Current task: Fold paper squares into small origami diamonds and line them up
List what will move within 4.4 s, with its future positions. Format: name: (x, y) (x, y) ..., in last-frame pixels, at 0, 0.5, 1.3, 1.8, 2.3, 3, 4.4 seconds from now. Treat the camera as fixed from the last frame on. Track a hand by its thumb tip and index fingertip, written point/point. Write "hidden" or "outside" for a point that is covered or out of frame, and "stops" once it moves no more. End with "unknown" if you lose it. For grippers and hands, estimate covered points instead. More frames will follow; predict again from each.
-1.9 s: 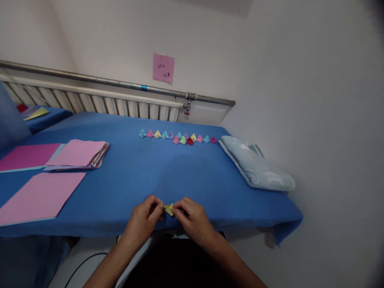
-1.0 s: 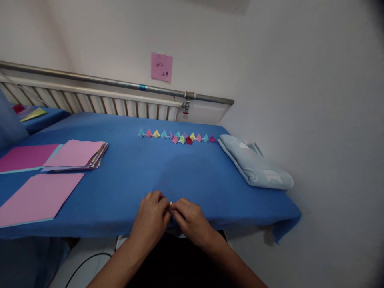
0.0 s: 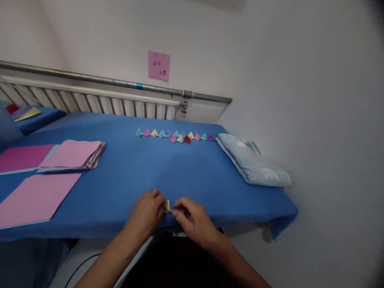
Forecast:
left hand: (160, 203)/(164, 207) (160, 200)/(166, 205) (156, 211)/(165, 205) (162, 212)/(164, 212) (157, 206)/(160, 207) (162, 198)/(163, 202) (151, 193)/(155, 190)
right hand: (176, 210)/(174, 212) (175, 208)/(170, 211) (169, 210)/(165, 213) (170, 210)/(168, 214) (177, 205)/(169, 206) (169, 196)/(167, 202) (181, 204)/(177, 208)

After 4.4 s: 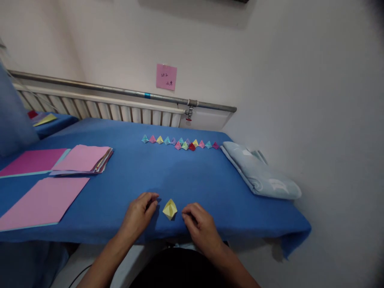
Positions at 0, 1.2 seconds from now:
left hand: (155, 200)/(159, 197) (165, 213)/(170, 215)
right hand: (185, 213)/(182, 217) (178, 216)/(172, 216)

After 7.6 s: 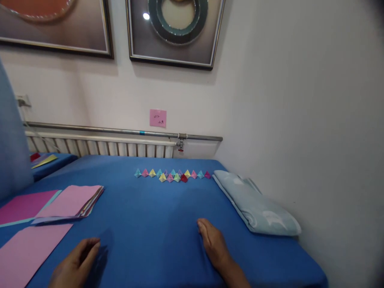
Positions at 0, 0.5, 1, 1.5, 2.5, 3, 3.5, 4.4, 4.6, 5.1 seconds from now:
magenta paper square: (24, 206) (24, 206) (24, 206) (24, 206) (24, 206) (25, 204) (30, 204) (141, 255) (139, 259) (140, 250)
right hand: (200, 221)/(193, 225) (198, 224)/(192, 222) (196, 225)/(192, 226) (174, 212)/(173, 214) unknown

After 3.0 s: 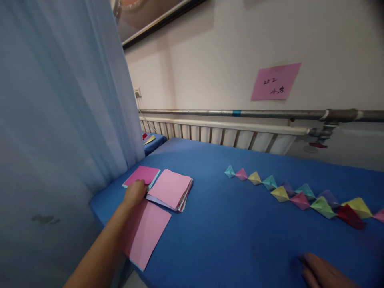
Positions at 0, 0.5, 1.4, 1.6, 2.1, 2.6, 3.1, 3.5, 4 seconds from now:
magenta paper square: (142, 175) (145, 185) outside outside outside outside outside outside outside
left hand: (149, 185)/(146, 180) (142, 188)/(139, 193) outside outside outside outside outside outside outside

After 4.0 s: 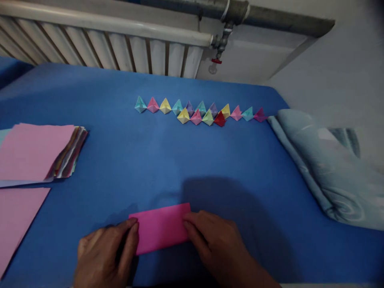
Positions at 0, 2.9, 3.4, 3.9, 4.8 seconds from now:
magenta paper square: (161, 228) (162, 227) (162, 227) (161, 226) (164, 221)
right hand: (191, 221)/(183, 225) (194, 225)/(189, 230) (192, 225)/(187, 229) (192, 225)/(187, 228) (180, 271)/(177, 250)

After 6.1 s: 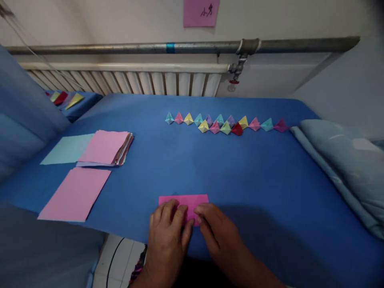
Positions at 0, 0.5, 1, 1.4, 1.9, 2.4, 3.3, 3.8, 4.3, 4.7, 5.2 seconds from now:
magenta paper square: (184, 208) (185, 211) (184, 210) (185, 220) (185, 235) (187, 234) (190, 226) (189, 221) stops
left hand: (187, 217)/(186, 205) (160, 221)/(154, 208) (177, 247)/(182, 223) (180, 245)/(181, 227) (182, 253)/(187, 241) (190, 256)/(195, 247) (191, 250)/(195, 246) (193, 243)/(196, 243) (187, 235)/(188, 237) (187, 231)/(186, 235) (189, 229)/(186, 233)
right hand: (203, 218)/(193, 215) (202, 218)/(191, 216) (203, 216)/(192, 215) (202, 211)/(197, 212) (207, 279)/(201, 241) (217, 254)/(208, 242) (227, 242)/(218, 240) (223, 236)/(217, 237) (221, 231)/(219, 235) stops

